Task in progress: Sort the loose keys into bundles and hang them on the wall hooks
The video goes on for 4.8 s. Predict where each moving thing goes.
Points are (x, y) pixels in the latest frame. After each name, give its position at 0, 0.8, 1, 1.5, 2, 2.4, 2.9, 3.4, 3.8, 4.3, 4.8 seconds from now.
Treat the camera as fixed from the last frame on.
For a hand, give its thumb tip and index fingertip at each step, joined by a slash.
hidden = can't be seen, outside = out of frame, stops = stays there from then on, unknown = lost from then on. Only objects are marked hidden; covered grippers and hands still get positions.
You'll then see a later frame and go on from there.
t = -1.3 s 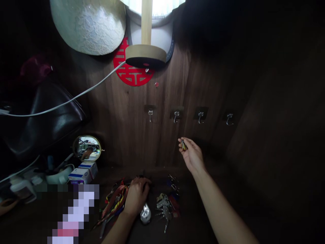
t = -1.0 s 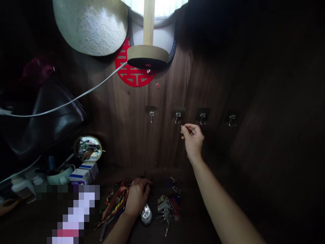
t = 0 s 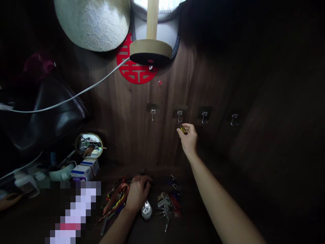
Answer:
red key tag bunch: (175, 204) (175, 204) (175, 204) (175, 204) (185, 200) (186, 201) (189, 201) stops
left hand: (148, 181)/(153, 183) (149, 182)/(153, 183) (149, 182)/(153, 183) (147, 181)/(152, 181) (165, 197)/(168, 192) (163, 193)/(163, 193) (156, 181)/(155, 184) (161, 187)/(156, 176) (159, 184)/(161, 187) (159, 183)/(160, 188) (159, 184)/(158, 185)
right hand: (178, 129)/(182, 126) (181, 164)/(180, 162) (176, 173)/(175, 174) (170, 195)/(166, 194) (184, 188)/(178, 190) (177, 183)/(171, 186) (162, 186)/(159, 177) (164, 183)/(161, 180) (167, 180)/(165, 179) (165, 182)/(162, 183) (166, 180)/(165, 183)

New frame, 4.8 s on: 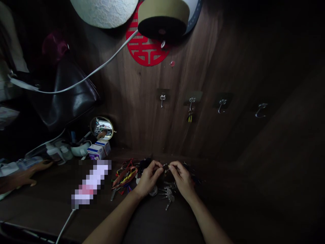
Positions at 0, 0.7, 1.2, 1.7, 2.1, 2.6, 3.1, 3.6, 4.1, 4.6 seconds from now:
small dark key on ring: (166, 168) (188, 148) (195, 116) (190, 115) stops
left hand: (164, 168)/(162, 169) (164, 175)/(165, 172) (163, 174)/(165, 172) (162, 174)/(165, 172) (162, 173)/(164, 172) (162, 173)/(164, 170) (148, 162)/(149, 160) (154, 170)/(156, 169) (158, 165)/(159, 166) (158, 164)/(158, 166)
right hand: (171, 166)/(169, 168) (192, 144)/(190, 146) (199, 111)/(198, 114) (194, 112)/(193, 114) (192, 124)/(191, 126) (177, 167)/(175, 168) (174, 176)/(170, 176) (172, 175)/(170, 178) (171, 172)/(168, 169) (164, 174)/(161, 171)

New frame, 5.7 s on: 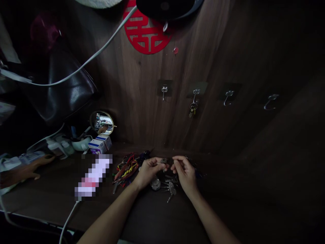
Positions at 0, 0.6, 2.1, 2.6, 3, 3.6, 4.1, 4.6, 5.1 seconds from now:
small bunch of gray metal keys: (167, 163) (164, 162) (168, 166) (168, 169) (173, 165) (197, 121) (194, 109) stops
left hand: (167, 165)/(167, 165) (162, 162)/(164, 157) (168, 168)/(169, 162) (167, 165)/(164, 165) (161, 158)/(163, 162) (157, 158)/(159, 159) (157, 158)/(159, 160) (155, 156)/(157, 157) (152, 156)/(153, 155)
right hand: (175, 160)/(173, 160) (175, 160)/(173, 160) (174, 162)/(173, 163) (170, 164)/(170, 166) (178, 158)/(177, 160) (201, 115)/(201, 118) (198, 101)/(199, 105) (195, 116)/(196, 118) (167, 157)/(166, 160)

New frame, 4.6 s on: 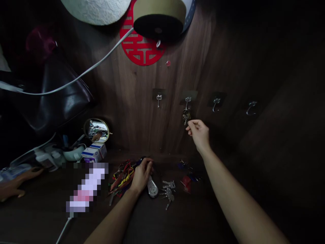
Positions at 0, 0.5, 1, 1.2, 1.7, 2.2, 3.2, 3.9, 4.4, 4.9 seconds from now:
left hand: (152, 163)/(153, 163) (149, 162)/(150, 161) (149, 163)/(151, 162) (150, 165)/(154, 163) (157, 170)/(159, 161) (159, 169)/(159, 165) (158, 168)/(160, 168) (166, 180)/(162, 167) (164, 177)/(161, 166) (162, 174)/(162, 166)
right hand: (188, 122)/(189, 124) (163, 163)/(163, 166) (162, 170)/(161, 173) (161, 167)/(162, 170) (165, 162)/(165, 164) stops

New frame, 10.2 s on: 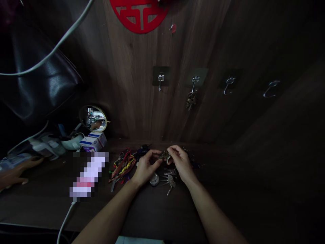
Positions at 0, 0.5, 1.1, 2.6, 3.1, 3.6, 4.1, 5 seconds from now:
bunch of brass and silver keys: (166, 157) (165, 158) (164, 160) (191, 101) stops
small set of flat silver keys: hidden hidden hidden (171, 172) (171, 172) (171, 172) (169, 167) (163, 155)
left hand: (161, 160)/(161, 153) (156, 153)/(157, 153) (156, 153)/(157, 153) (156, 151)/(158, 155) (156, 152)/(157, 154) (156, 152)/(157, 154) (159, 155)/(161, 156) (164, 158)/(165, 157)
right hand: (168, 149)/(168, 151) (167, 150)/(167, 154) (165, 151)/(167, 154) (196, 93)/(197, 98) (191, 132)/(191, 133) (178, 164)/(173, 164) (173, 163)/(171, 164) (167, 159)/(167, 152)

